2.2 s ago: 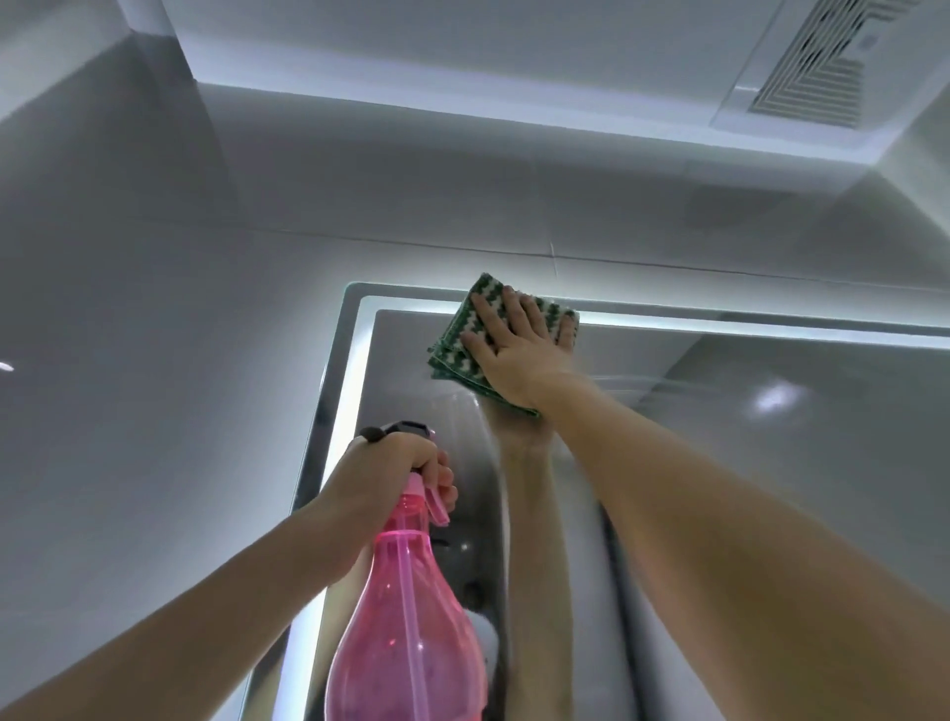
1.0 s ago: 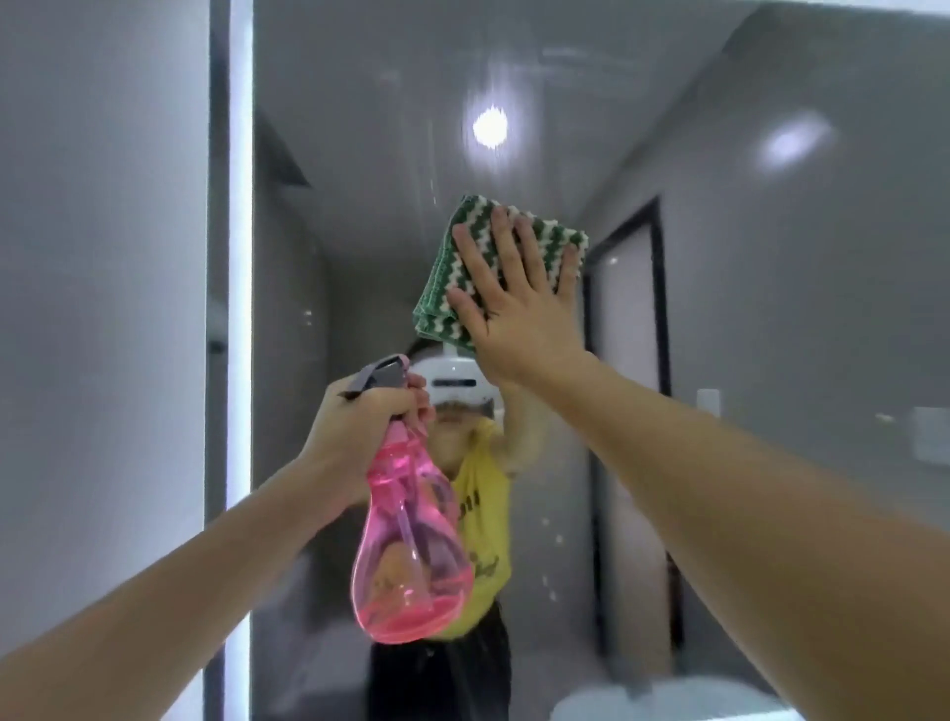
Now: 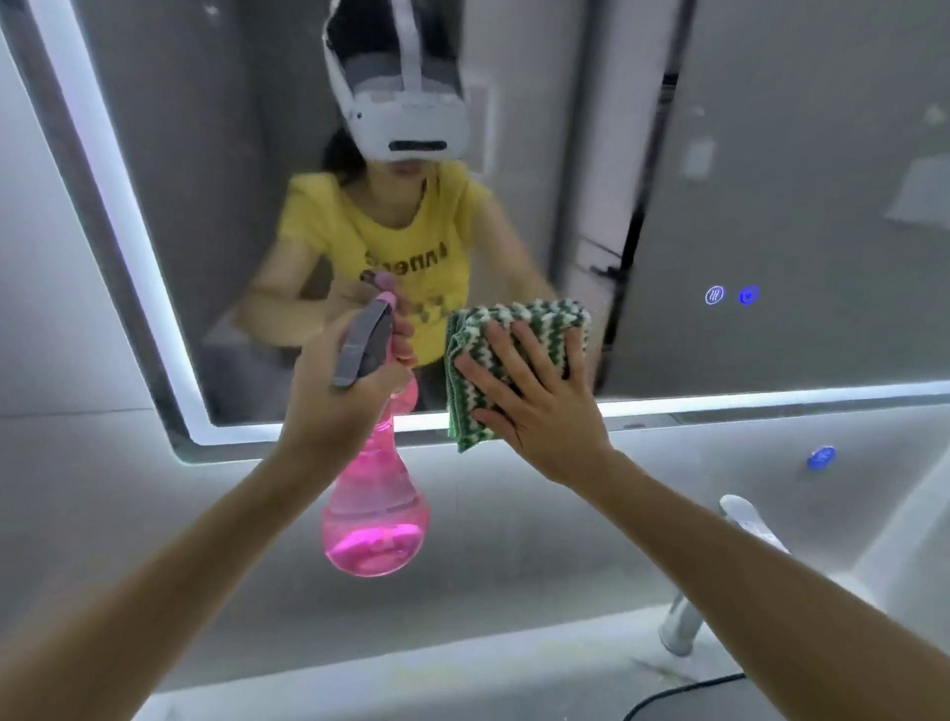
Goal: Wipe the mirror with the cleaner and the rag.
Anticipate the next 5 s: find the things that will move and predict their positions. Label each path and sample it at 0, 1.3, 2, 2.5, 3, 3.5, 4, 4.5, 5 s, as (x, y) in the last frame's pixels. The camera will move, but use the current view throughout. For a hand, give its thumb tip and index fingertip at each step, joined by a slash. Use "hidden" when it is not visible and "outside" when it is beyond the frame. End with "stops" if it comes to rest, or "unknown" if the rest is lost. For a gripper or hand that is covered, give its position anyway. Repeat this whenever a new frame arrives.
pink spray bottle: (374, 453) (710, 512) outside outside outside outside outside outside outside
green and white zigzag rag: (515, 370) (735, 387) (919, 376) outside outside outside outside outside outside
left hand: (406, 375)/(418, 350) (718, 440)/(716, 404) (948, 401)/(942, 374) outside outside outside outside outside outside
right hand: (473, 399)/(464, 347) (716, 414)/(706, 390) (885, 400)/(895, 365) outside outside outside outside outside outside

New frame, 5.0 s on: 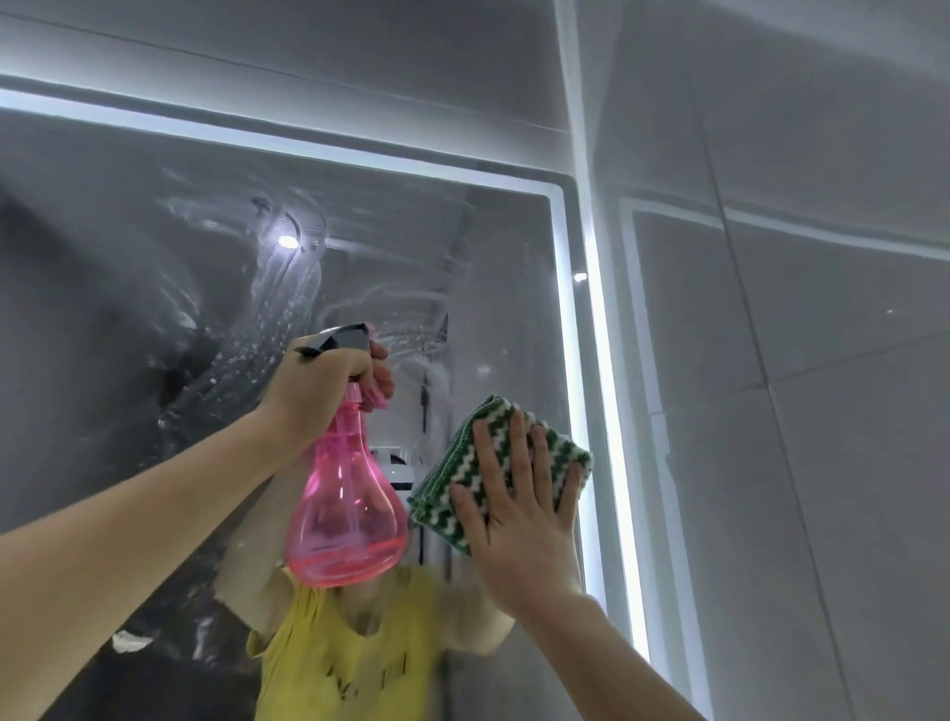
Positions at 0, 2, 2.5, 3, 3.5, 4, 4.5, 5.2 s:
pink spray bottle: (347, 471) hidden hidden (203, 718) outside outside (147, 650) (173, 414)
green and white zigzag rag: (500, 476) (524, 199) (466, 251) (383, 449) (312, 687) (318, 569) (379, 368) (386, 206)
right hand: (469, 473)/(489, 418) (493, 178)/(513, 144) (428, 241)/(445, 194) (324, 462)/(340, 390) outside/(279, 615) (256, 593)/(286, 495) (335, 369)/(350, 307) (341, 190)/(359, 147)

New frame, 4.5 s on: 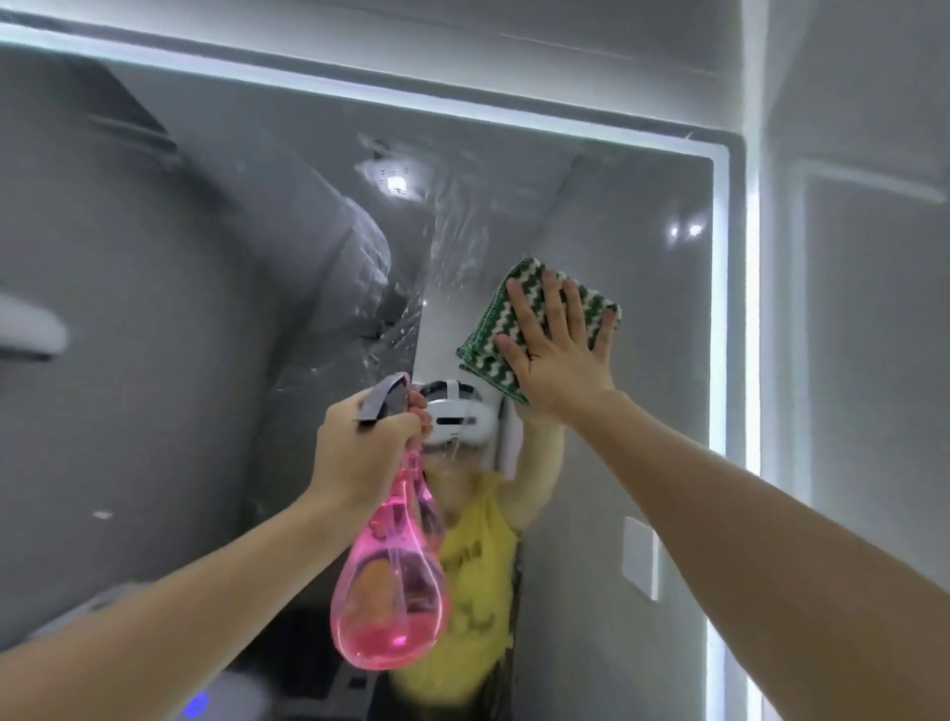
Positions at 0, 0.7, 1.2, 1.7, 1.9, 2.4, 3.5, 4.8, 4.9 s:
pink spray bottle: (389, 535) (390, 362) (362, 356) (253, 516) (194, 667) outside outside outside outside
green and white zigzag rag: (537, 333) (544, 174) (523, 165) (434, 313) (401, 424) (334, 605) outside outside outside
left hand: (413, 439)/(435, 408) (409, 293)/(430, 265) (387, 279)/(409, 251) (304, 407)/(322, 363) (256, 534)/(281, 484) (142, 630)/(185, 577) outside/(140, 694) (297, 715)/(324, 668) (261, 711)/(301, 637)
right hand: (500, 331)/(515, 275) (508, 159)/(524, 112) (484, 151)/(502, 103) (388, 313)/(396, 252) (350, 439)/(352, 370) (279, 632)/(288, 557) outside outside/(396, 714) outside/(379, 679)

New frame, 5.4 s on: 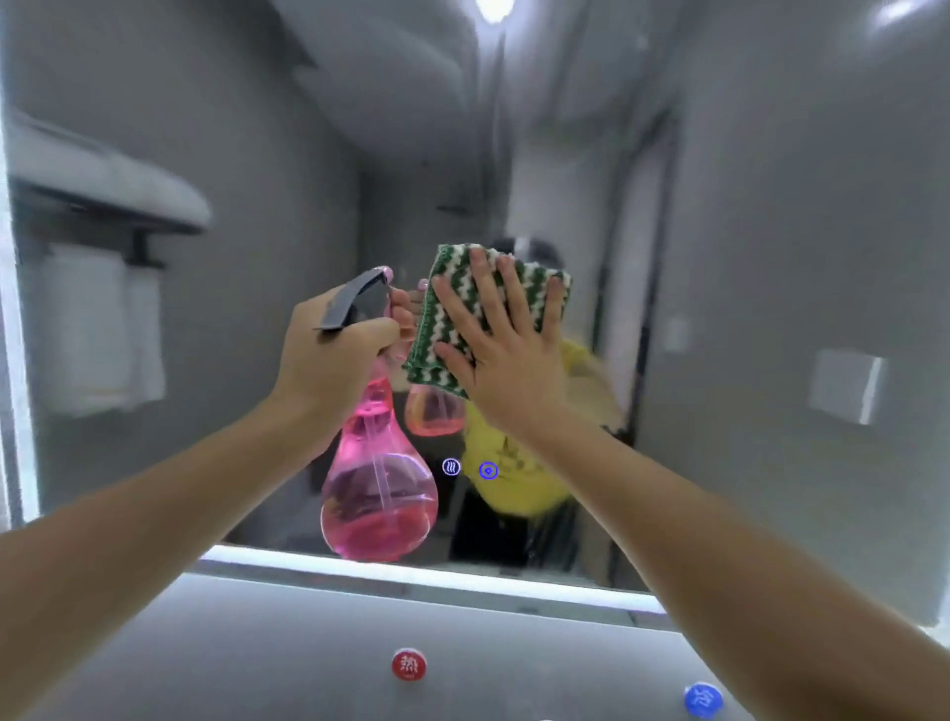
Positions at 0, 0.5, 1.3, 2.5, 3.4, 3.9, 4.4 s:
pink spray bottle: (374, 428) (138, 428) (563, 344) (366, 295) (638, 233) (599, 212) (564, 193)
green and white zigzag rag: (487, 323) (316, 307) (713, 213) (518, 106) (762, 63) outside outside
left hand: (394, 341)/(419, 298) (186, 337)/(203, 296) (574, 250)/(620, 205) (412, 203)/(398, 156) (667, 146)/(679, 115) unknown
right hand: (442, 337)/(447, 278) (271, 326)/(270, 264) (674, 224)/(683, 160) (474, 117)/(474, 40) (712, 63)/outside outside outside

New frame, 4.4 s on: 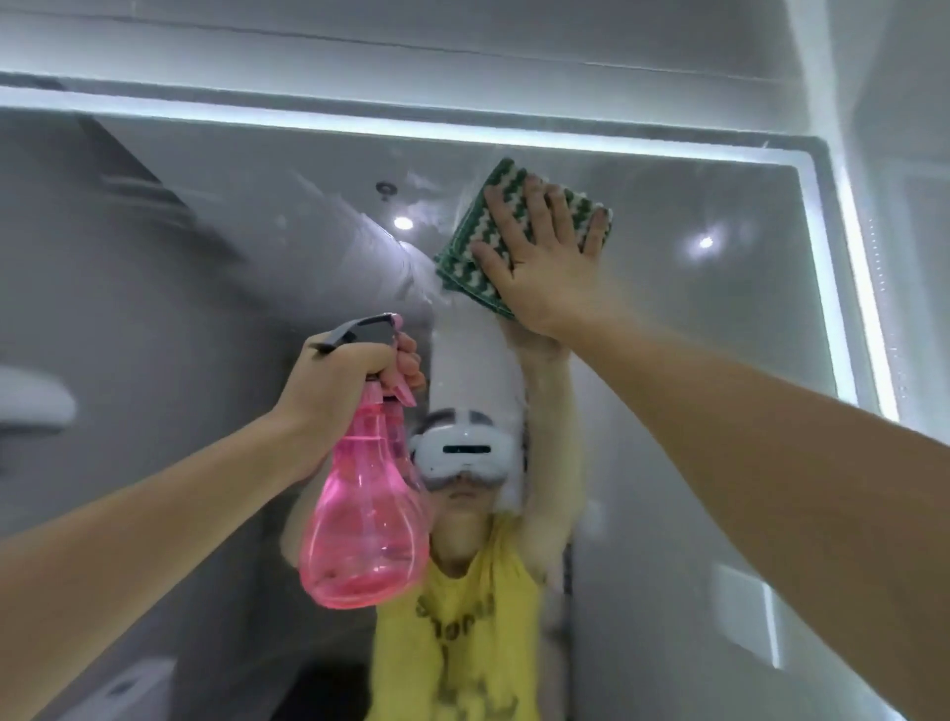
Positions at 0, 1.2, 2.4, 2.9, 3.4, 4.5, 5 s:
pink spray bottle: (364, 476) (326, 426) (309, 555) (312, 562) (314, 569) (323, 560) (319, 567)
green and white zigzag rag: (524, 241) (517, 224) (488, 435) (494, 199) (460, 293) (324, 218) (468, 245)
left hand: (398, 368)/(409, 332) (359, 349)/(365, 319) (354, 443)/(370, 425) unknown
right hand: (481, 243)/(496, 184) (474, 216)/(488, 160) (442, 450)/(443, 372) (446, 180)/(476, 128) (410, 293)/(423, 230) (262, 204)/(282, 150) (425, 241)/(439, 182)

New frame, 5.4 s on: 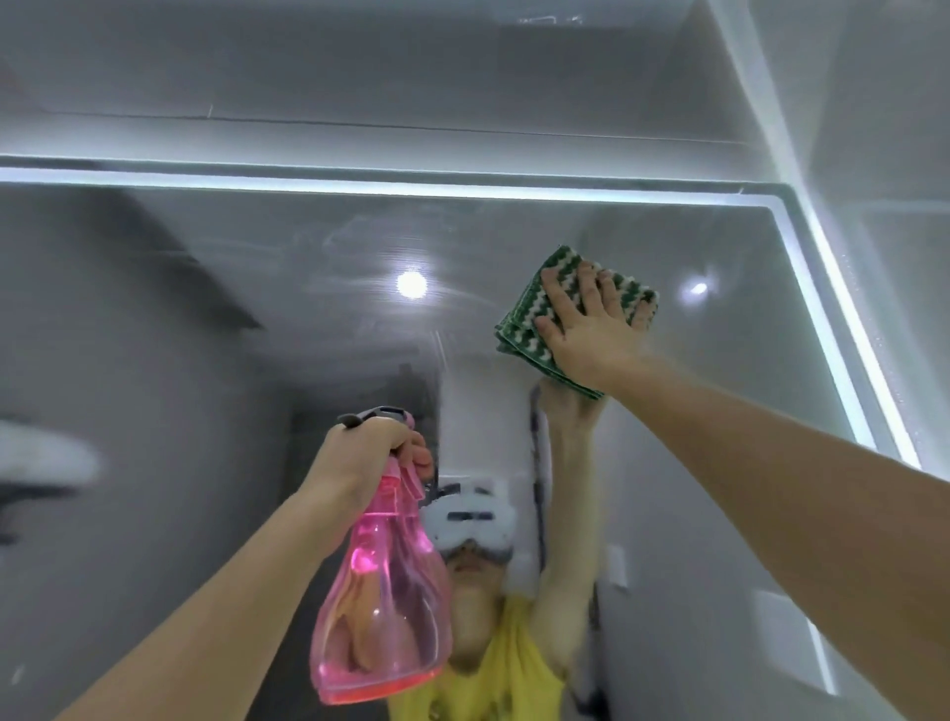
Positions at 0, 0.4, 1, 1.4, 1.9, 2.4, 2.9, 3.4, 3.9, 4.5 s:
pink spray bottle: (378, 569) (383, 571) (97, 720) outside (49, 473) (137, 472) (96, 433) outside outside outside
green and white zigzag rag: (576, 321) (457, 341) (379, 568) (318, 453) (236, 261) (322, 254) (367, 256) (66, 317) (194, 384) (267, 562)
left hand: (412, 457)/(417, 442) (408, 477)/(417, 453) (187, 564)/(212, 526) (84, 476)/(110, 441) (70, 381)/(109, 358) (171, 373)/(200, 358) (155, 338)/(158, 307) outside outside outside
right hand: (538, 312)/(548, 266) (418, 343)/(415, 290) (331, 608)/(329, 539) (272, 457)/(265, 388) (184, 251)/(210, 206) (277, 246)/(299, 200) (318, 246)/(340, 202) outside/(19, 268) (134, 400)/(145, 335) (198, 596)/(205, 514)

